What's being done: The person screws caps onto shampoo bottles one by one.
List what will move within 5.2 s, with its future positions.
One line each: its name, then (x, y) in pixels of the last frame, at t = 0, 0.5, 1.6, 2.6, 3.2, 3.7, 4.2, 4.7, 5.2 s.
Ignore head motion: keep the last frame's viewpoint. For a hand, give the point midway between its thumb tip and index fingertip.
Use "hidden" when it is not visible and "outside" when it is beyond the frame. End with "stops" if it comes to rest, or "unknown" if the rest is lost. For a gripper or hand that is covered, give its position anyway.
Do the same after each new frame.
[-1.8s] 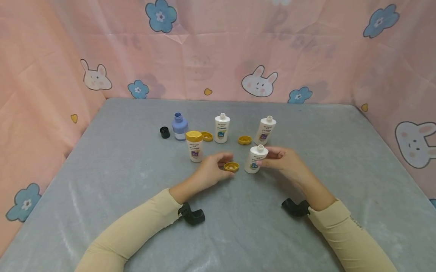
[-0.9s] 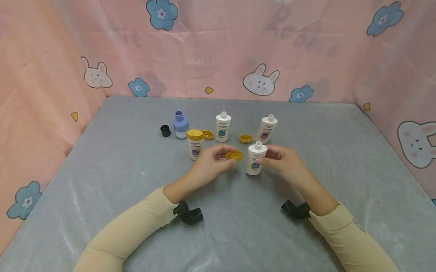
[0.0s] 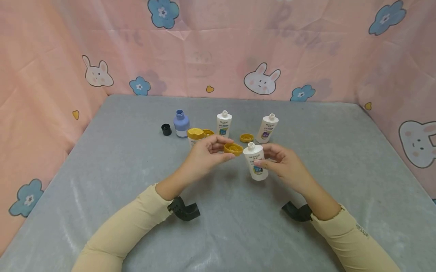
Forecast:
white shampoo bottle with blue label: (256, 162) (257, 164) (255, 173) stops
gold bottle cap: (233, 149) (233, 148) (237, 158) stops
right hand: (260, 155) (258, 156) (252, 166) stops

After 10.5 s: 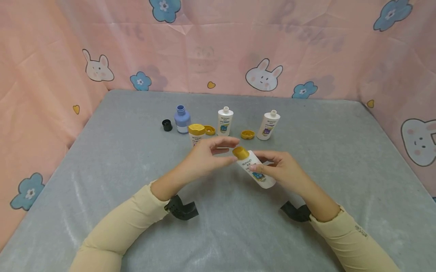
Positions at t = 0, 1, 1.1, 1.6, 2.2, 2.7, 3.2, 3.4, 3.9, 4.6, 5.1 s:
white shampoo bottle with blue label: (258, 170) (257, 173) (257, 173) (257, 172) (257, 172) (256, 173) (256, 174) (256, 174) (256, 174) (256, 175) (257, 179)

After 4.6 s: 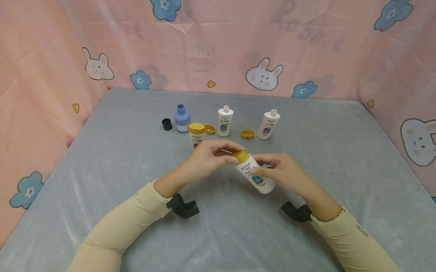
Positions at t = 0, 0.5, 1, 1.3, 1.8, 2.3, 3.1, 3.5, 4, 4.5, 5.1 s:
white shampoo bottle with blue label: (256, 175) (257, 178) (256, 163) (255, 166) (254, 168) (255, 172) (257, 169) (256, 170) stops
gold bottle cap: (240, 156) (242, 159) (244, 146) (241, 149) (239, 150) (241, 152) (243, 149) (243, 151) stops
right hand: (253, 166) (255, 167) (255, 157) (253, 161) stops

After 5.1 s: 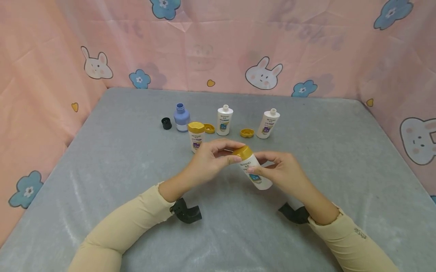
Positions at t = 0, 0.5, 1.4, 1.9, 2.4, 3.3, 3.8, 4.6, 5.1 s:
white shampoo bottle with blue label: (255, 172) (255, 176) (252, 167) (254, 151) (252, 149) (251, 152) stops
gold bottle cap: (243, 153) (243, 157) (246, 150) (251, 135) stops
left hand: (248, 153) (249, 156) (248, 151) (253, 140) (252, 138) (247, 130) (252, 127) (253, 130) (253, 134)
right hand: (253, 164) (254, 167) (254, 156) (257, 140) (257, 140) (269, 135) (286, 120) (276, 122) (273, 123)

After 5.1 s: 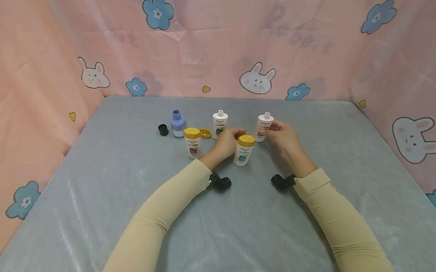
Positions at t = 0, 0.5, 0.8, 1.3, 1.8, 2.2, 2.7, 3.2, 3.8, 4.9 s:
white shampoo bottle with purple label: (263, 127) (266, 127) (271, 120) (271, 119) (259, 132) (248, 144) (245, 150) (243, 156) (244, 157) (244, 161)
gold bottle cap: (242, 135) (243, 130) (244, 124) (234, 119) (222, 126) (217, 128) (217, 130) (217, 132) (221, 138) (224, 146)
left hand: (249, 137) (249, 129) (251, 122) (241, 119) (229, 124) (224, 127) (222, 128) (222, 130) (225, 135) (229, 143)
right hand: (268, 126) (270, 124) (274, 117) (275, 115) (263, 128) (251, 140) (247, 146) (244, 152) (245, 154) (242, 158)

